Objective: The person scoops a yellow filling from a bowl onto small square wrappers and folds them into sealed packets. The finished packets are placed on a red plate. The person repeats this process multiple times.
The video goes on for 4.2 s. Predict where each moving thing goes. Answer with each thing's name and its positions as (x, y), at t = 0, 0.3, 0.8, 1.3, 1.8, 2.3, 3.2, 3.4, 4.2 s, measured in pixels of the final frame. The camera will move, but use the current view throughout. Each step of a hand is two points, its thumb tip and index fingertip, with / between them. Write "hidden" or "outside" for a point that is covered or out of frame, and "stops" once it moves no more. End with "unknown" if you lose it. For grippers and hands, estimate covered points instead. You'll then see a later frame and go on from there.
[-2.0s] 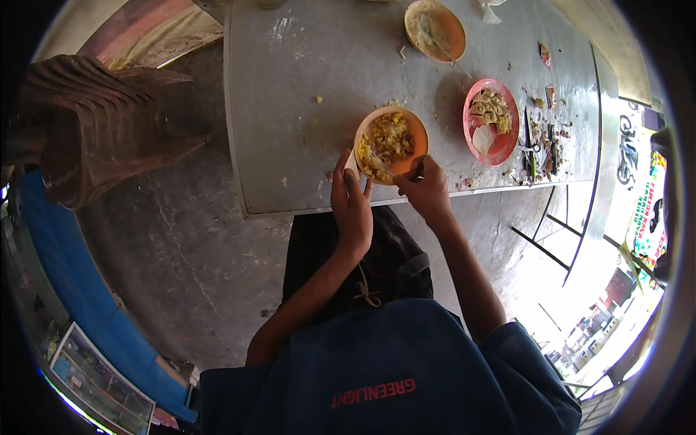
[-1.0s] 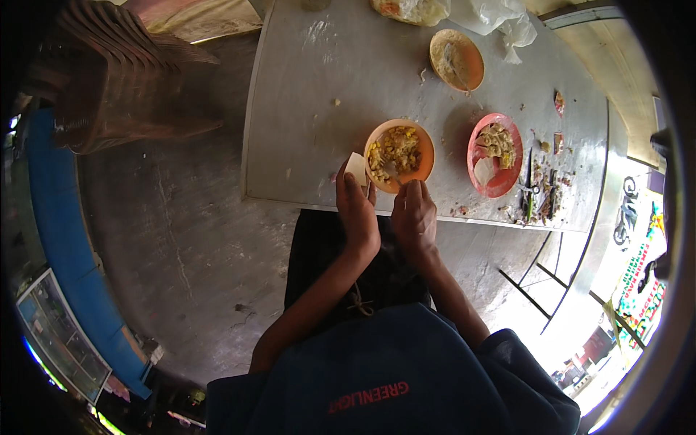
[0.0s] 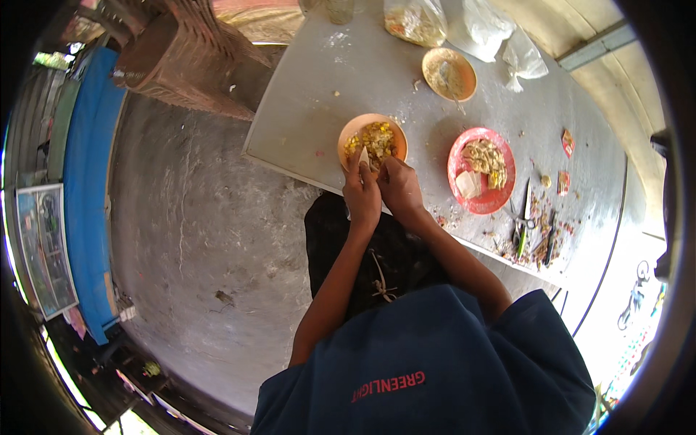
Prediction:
small square wrapper: (363, 159) (366, 155) (355, 154) (344, 152) (360, 157) (366, 145) (356, 151) (330, 149) (381, 135)
metal fork: (380, 162) (385, 164) (387, 149) (389, 134) (376, 165) (389, 162) (383, 163) (376, 156) (403, 144)
left hand: (363, 163)/(359, 148) (372, 164)/(362, 149) (392, 167)/(385, 146) (340, 162)/(339, 147) (353, 161)/(356, 150) (354, 167)/(362, 155) (346, 157)/(359, 151) (320, 149)/(333, 146) (361, 120)/(382, 119)
right hand: (383, 172)/(386, 171) (381, 170)/(391, 170) (392, 168)/(400, 168) (395, 147)/(399, 139) (382, 169)/(391, 164) (395, 165)/(408, 161) (387, 160)/(399, 151) (383, 158)/(399, 147) (418, 157)/(419, 161)

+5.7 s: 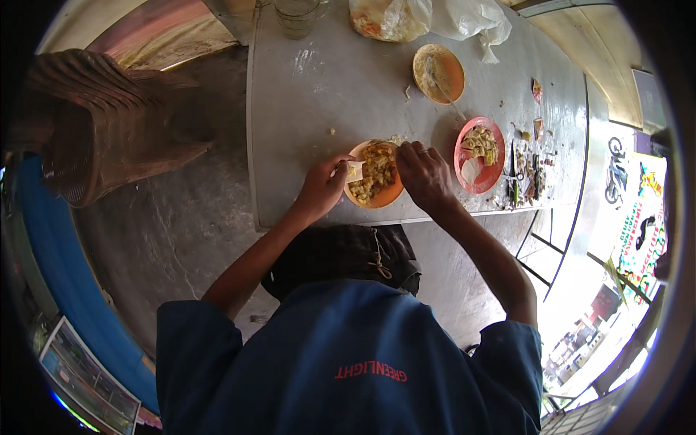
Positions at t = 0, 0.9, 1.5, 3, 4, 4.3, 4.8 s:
small square wrapper: (353, 171) (347, 166) (332, 158) (347, 212) (350, 209) (350, 208) (359, 200)
metal fork: (386, 142) (377, 180) (369, 166) (343, 147) (377, 161) (378, 165) (382, 170)
orange bowl of yellow filling: (374, 174) (365, 190) stops
left hand: (345, 164)/(353, 164) (331, 158)/(344, 154) (318, 157)/(325, 148) (331, 218)/(336, 205) (338, 217)/(340, 202) (338, 217)/(342, 203) (346, 209)/(345, 197)
right hand: (403, 169)/(405, 162) (381, 188)/(378, 182) (384, 181)/(381, 174) (382, 156)/(365, 152) (384, 165)/(381, 162) (383, 173)/(381, 170) (388, 176)/(386, 172)

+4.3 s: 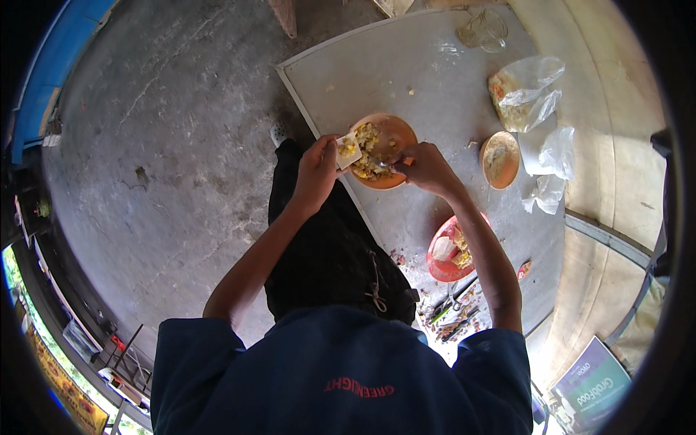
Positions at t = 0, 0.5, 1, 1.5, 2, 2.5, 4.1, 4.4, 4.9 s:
small square wrapper: (348, 150) (364, 152) (377, 145) (394, 148) (363, 151) (356, 145) (376, 184) (379, 182) (389, 181)
metal fork: (389, 165) (390, 169) (411, 164) (411, 174) (387, 183) (381, 182) (378, 202) stops
left hand: (334, 141)/(346, 141) (350, 142)/(356, 139) (366, 124)/(377, 130) (387, 129)/(397, 138) (374, 158)/(375, 157) (362, 146)/(362, 149) (371, 201)/(385, 177) (368, 190)/(375, 166) (373, 178)/(387, 167)
right hand: (393, 166)/(393, 164) (397, 170)/(396, 169) (420, 177)/(418, 171) (413, 185)/(416, 179) (383, 204)/(387, 199) (368, 200)/(373, 198) (382, 205)/(388, 201) (391, 205)/(398, 201) (388, 195)/(395, 188)

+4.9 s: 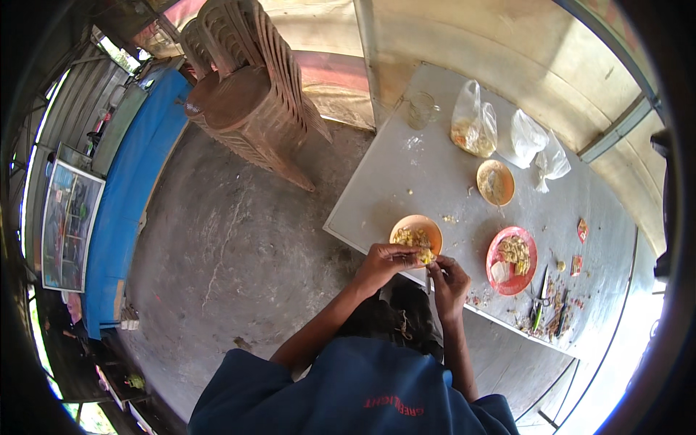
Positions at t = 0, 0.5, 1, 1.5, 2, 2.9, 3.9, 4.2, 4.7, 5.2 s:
small square wrapper: (425, 257) (422, 238) (418, 239) (428, 239) (425, 243) (428, 246) (437, 248) (438, 237) (455, 223) (411, 225)
left hand: (414, 261)/(419, 250) (410, 242)/(416, 231) (405, 234)/(413, 228) (417, 234)/(425, 231) (417, 241)/(426, 234) (414, 245)/(423, 238) (426, 254)/(424, 246) (430, 243)/(428, 238) (447, 227)/(448, 224) (399, 224)/(400, 221)
right hand: (430, 265)/(433, 258) (436, 249)/(438, 246) (425, 251)/(436, 238) (431, 259)/(434, 245) (436, 262)/(431, 242) (431, 259)/(445, 246) (454, 250)/(458, 243) (455, 238)/(454, 229) (468, 224)/(467, 222) (421, 230)/(423, 224)

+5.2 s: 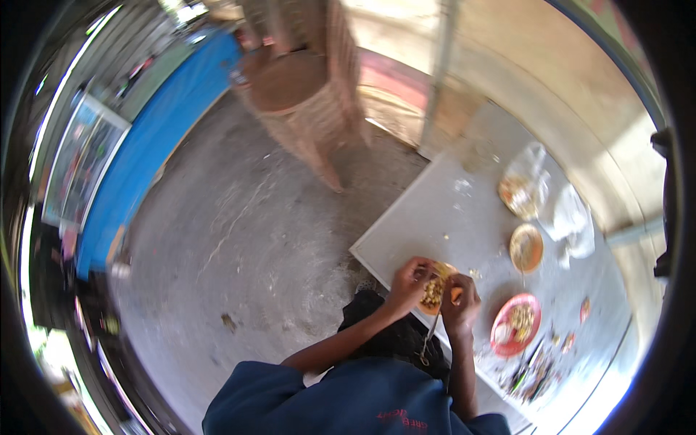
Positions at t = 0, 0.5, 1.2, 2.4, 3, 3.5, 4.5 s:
small square wrapper: (439, 272) (417, 265) (402, 270) (430, 340) (466, 335) (505, 322) (524, 287)
left hand: (429, 268)/(430, 264) (409, 257)/(413, 254) (393, 263)/(395, 259) (424, 326)/(432, 324) (465, 323)/(470, 317) (502, 312)/(503, 306) (515, 287)/(515, 276)
right hand: (450, 282)/(454, 278) (495, 281)/(511, 274) (526, 262)/(520, 269) (395, 361)/(418, 355) (457, 365)/(480, 349) (498, 347)/(530, 336) (525, 297)/(541, 293)

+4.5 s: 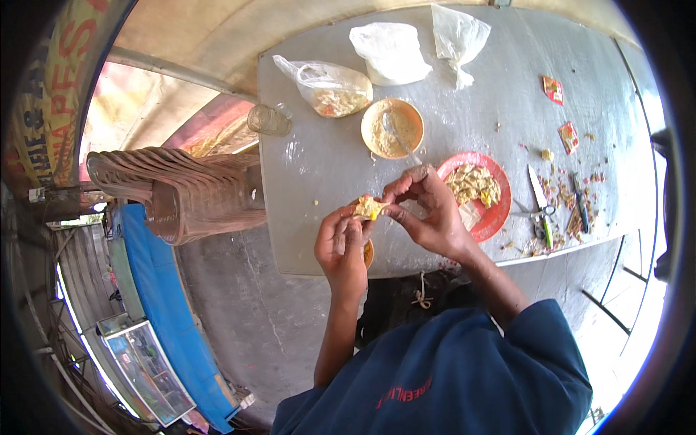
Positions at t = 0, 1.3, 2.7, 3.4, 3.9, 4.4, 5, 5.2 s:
small square wrapper: (369, 208) (290, 268) (291, 285) (330, 257) (348, 242) (345, 247) (324, 267) (314, 273)
left hand: (354, 221)/(351, 205) (288, 278)/(281, 264) (287, 285)/(298, 272) (330, 261)/(333, 242) (350, 254)/(347, 233) (349, 260)/(341, 239) (328, 277)/(320, 259) (318, 283)/(313, 265)
right hand: (385, 212)/(400, 190) (308, 273)/(309, 270) (308, 313)/(285, 293) (344, 278)/(320, 271) (366, 255)/(349, 245) (366, 260)/(345, 254) (341, 277)/(318, 264) (336, 283)/(307, 281)

